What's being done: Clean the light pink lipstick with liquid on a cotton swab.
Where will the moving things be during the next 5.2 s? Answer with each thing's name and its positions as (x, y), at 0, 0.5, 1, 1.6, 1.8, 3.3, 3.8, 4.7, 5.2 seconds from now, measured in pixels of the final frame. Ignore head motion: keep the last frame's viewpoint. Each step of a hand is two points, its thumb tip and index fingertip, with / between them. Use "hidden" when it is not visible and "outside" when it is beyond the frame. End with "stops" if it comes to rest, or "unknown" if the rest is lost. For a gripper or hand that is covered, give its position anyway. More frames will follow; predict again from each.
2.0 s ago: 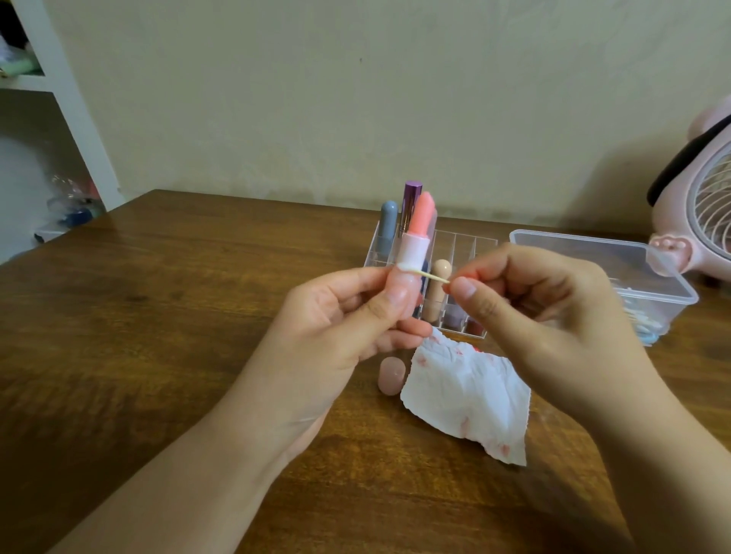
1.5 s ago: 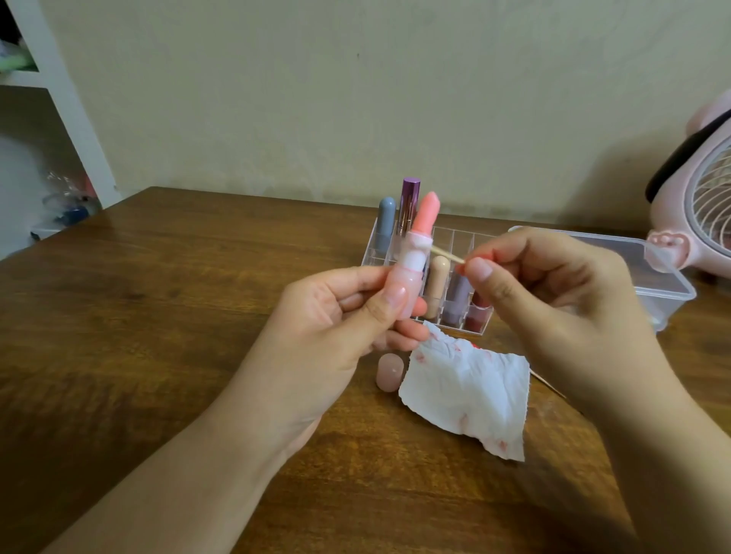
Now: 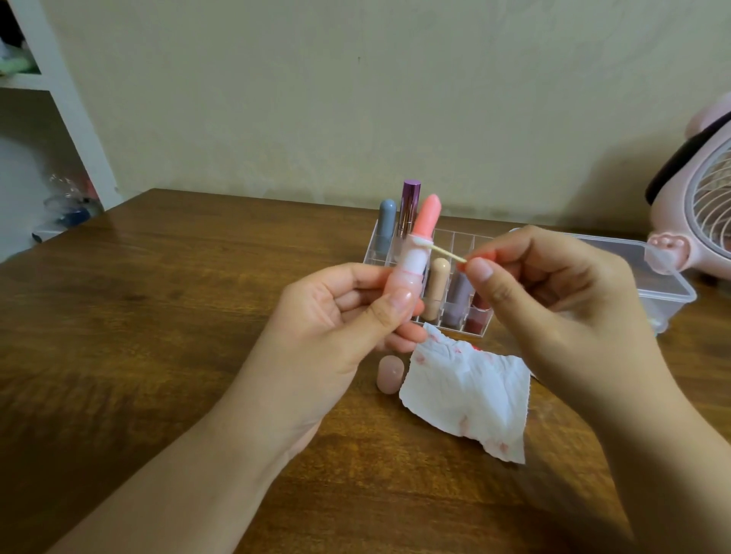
wooden cotton swab: (450, 254) (435, 273) (436, 272) (457, 247) (435, 272) (445, 261) (433, 275) (452, 254) (452, 252)
left hand: (418, 302)/(424, 282) (415, 300)/(430, 272) (413, 300)/(431, 279) (422, 292)/(435, 271) (409, 294)/(433, 281) (412, 292)/(440, 290) (410, 290)/(437, 286) (410, 289)/(423, 276) (414, 290)/(424, 274)
right hand: (464, 269)/(463, 278) (452, 282)/(447, 290) (457, 277)/(449, 287) (475, 259)/(465, 270) (454, 280)/(449, 290) (460, 273)/(455, 283) (445, 282)/(447, 294) (466, 267)/(462, 276) (467, 264)/(465, 279)

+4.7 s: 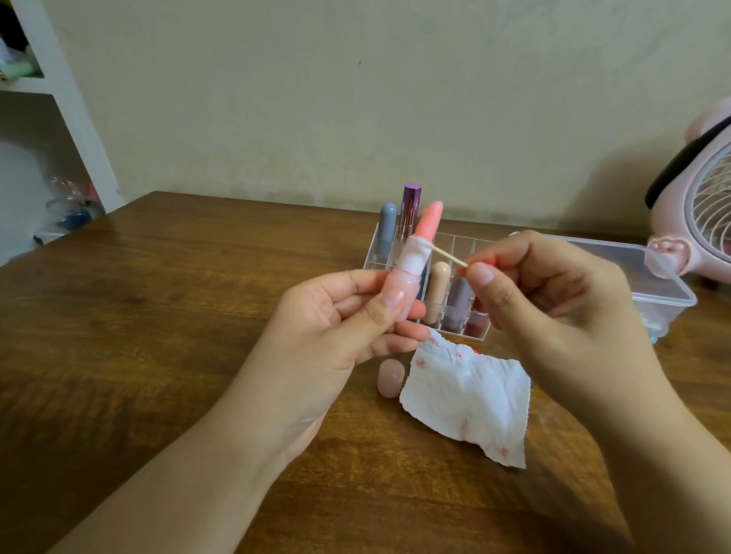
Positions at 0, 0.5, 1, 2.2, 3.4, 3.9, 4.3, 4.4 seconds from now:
light pink lipstick: (411, 263) (414, 261) (404, 262) (406, 257) (399, 247) stops
wooden cotton swab: (452, 258) (453, 256) (435, 277) (436, 279) (436, 272) (433, 273) (439, 270) (440, 269)
left hand: (411, 293)/(424, 280) (415, 294)/(424, 278) (416, 302)/(404, 276) (413, 294)/(413, 274) (405, 283)/(417, 266) (411, 292)/(421, 273) (402, 291)/(429, 277) (400, 286)/(431, 277)
right hand: (467, 271)/(463, 280) (468, 268)/(465, 283) (450, 286)/(450, 300) (446, 285)/(447, 296) (446, 273)/(441, 294) (451, 273)/(443, 286) (459, 267)/(452, 288) (449, 265)/(453, 289)

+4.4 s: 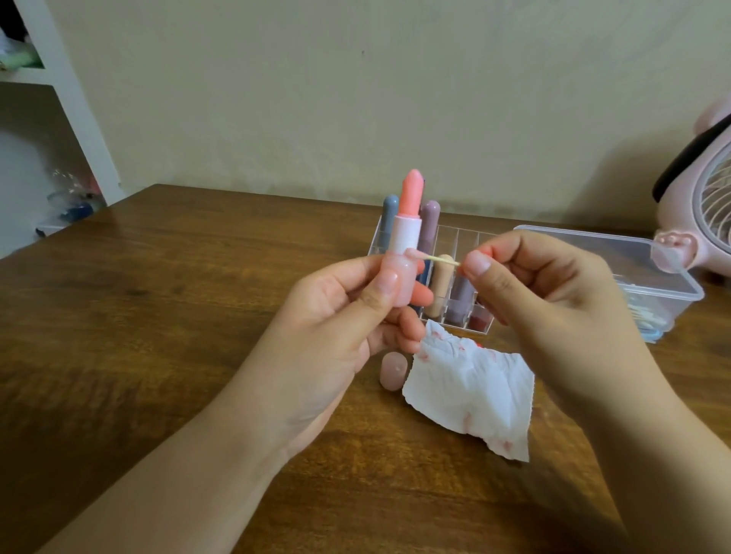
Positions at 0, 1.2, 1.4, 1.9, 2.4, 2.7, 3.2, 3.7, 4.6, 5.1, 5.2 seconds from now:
light pink lipstick: (404, 239) (409, 242) (411, 242) (417, 250) (425, 244) (416, 250) (417, 244) (411, 246) (413, 242) (371, 289) (372, 300)
wooden cotton swab: (445, 260) (439, 266) (446, 265) (436, 272) (449, 265) (439, 269) (454, 264) (450, 268) (460, 261) stops
left hand: (405, 277)/(436, 269) (409, 276)/(456, 279) (409, 275)/(456, 276) (424, 296)/(430, 270) (425, 288)/(433, 268) (442, 301)/(422, 265) (414, 278)/(447, 273) (424, 286)/(427, 267) (400, 273)/(455, 277) (379, 308)/(372, 295) (377, 313)/(373, 301)
right hand: (455, 256)/(459, 280) (458, 264)/(452, 288) (464, 260)/(461, 286) (445, 265)/(446, 291) (462, 262)/(456, 282) (455, 269)/(447, 289) (466, 260)/(459, 280) (460, 264)/(461, 288) (468, 256)/(459, 277) (460, 273)/(449, 288) (464, 270)/(453, 286)

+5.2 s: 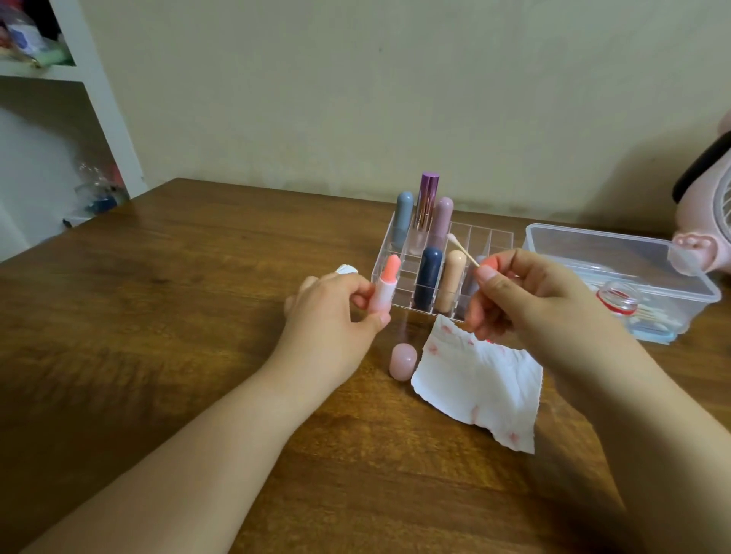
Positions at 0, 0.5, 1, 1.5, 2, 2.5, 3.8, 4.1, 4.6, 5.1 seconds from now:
light pink lipstick: (384, 292) (383, 311) (385, 306) (385, 306) (385, 306) (385, 306) (446, 300) (441, 300) (438, 302) (342, 242)
light pink lipstick cap: (402, 362) (402, 362) (402, 355) (393, 268) (394, 274) (344, 296) hidden hidden hidden (354, 333)
wooden cotton swab: (471, 257) (476, 254) (470, 253) (439, 283) (439, 281) (449, 316) (449, 361) stops
left hand: (389, 305)/(384, 294) (391, 314)/(383, 302) (421, 352)/(425, 346) (385, 265)/(406, 273) (388, 271)/(407, 277) (355, 283)/(362, 269) (461, 326)/(472, 332) (477, 346)/(460, 308) (464, 330)/(472, 326) (361, 241)/(352, 235)
right hand: (475, 265)/(464, 280) (477, 258)/(465, 275) (476, 258)/(467, 276) (445, 287)/(447, 300) (451, 296)/(444, 297) (451, 315)/(454, 323) (434, 302)/(421, 314) (432, 294)/(421, 309) (438, 297)/(418, 295) (387, 322)/(377, 293)

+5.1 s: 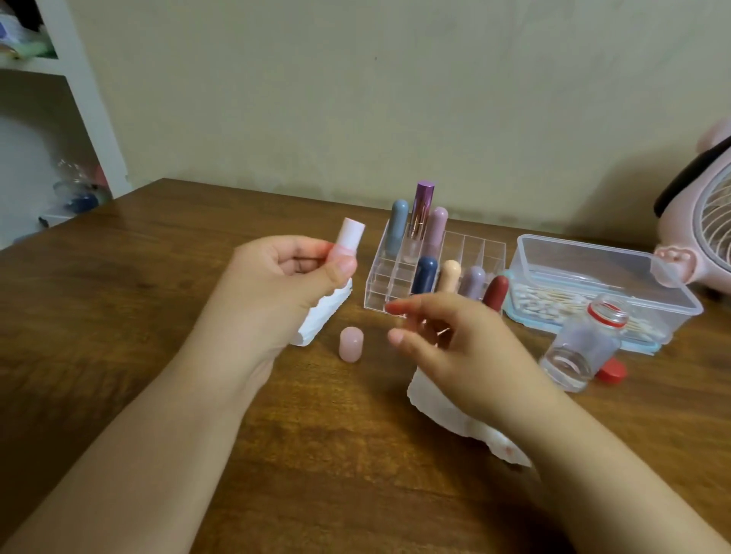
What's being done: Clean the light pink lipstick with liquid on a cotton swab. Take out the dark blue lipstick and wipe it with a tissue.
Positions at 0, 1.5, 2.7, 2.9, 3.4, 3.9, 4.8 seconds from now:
light pink lipstick: (342, 251) (410, 286) hidden hidden (461, 239) stops
light pink lipstick cap: (351, 344) (441, 283) hidden hidden (459, 231) stops
dark blue lipstick: (423, 286) (423, 286) (423, 286) (425, 286) (412, 278) (346, 250) (386, 262)
dark blue lipstick cap: (427, 268) (427, 268) (427, 268) (429, 264) (446, 259) (480, 231) (393, 361)
left hand: (362, 251)/(351, 245) (430, 280)/(419, 266) (397, 298)/(401, 267) (395, 298)/(398, 268) (426, 301)/(431, 287) (392, 275)/(394, 267) (389, 278)/(402, 274)
right hand: (385, 332)/(374, 303) (440, 278)/(435, 270) (430, 217)/(440, 216) (412, 262)/(424, 258) (430, 257)/(428, 264) (500, 209)/(484, 222) (424, 288)/(420, 262)

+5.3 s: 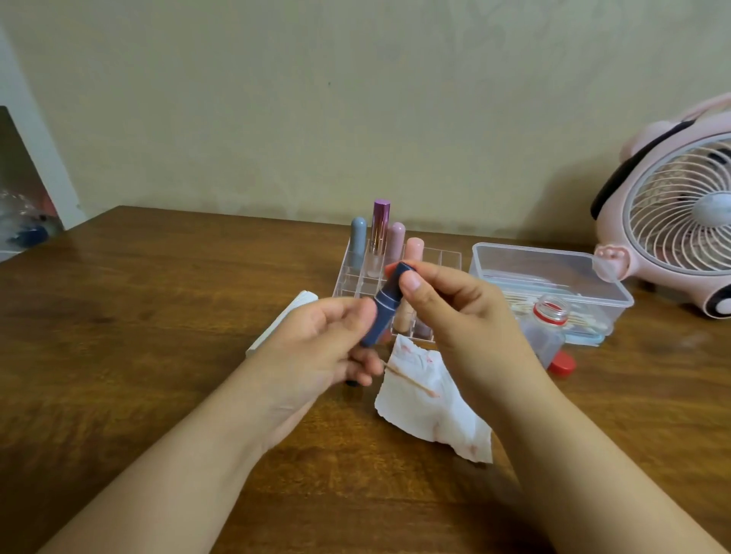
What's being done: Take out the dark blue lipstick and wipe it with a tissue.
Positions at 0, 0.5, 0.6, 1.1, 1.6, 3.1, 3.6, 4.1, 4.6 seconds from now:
dark blue lipstick: (386, 304) (382, 287) hidden hidden hidden hidden hidden hidden hidden
left hand: (377, 302)/(391, 309) (388, 314)/(402, 303) (382, 310)/(409, 305) (404, 326)/(419, 316) (409, 337)/(404, 300) (423, 323)/(419, 308) (416, 325)/(427, 322) (413, 340)/(418, 311) (387, 299)/(426, 337)
right hand: (410, 282)/(381, 269) (405, 276)/(379, 263) (407, 274)/(383, 264) (416, 279)/(381, 274) (398, 273)/(373, 258) (415, 276)/(378, 275) (414, 273)/(369, 267) (389, 284)/(369, 277) (405, 272)/(374, 290)

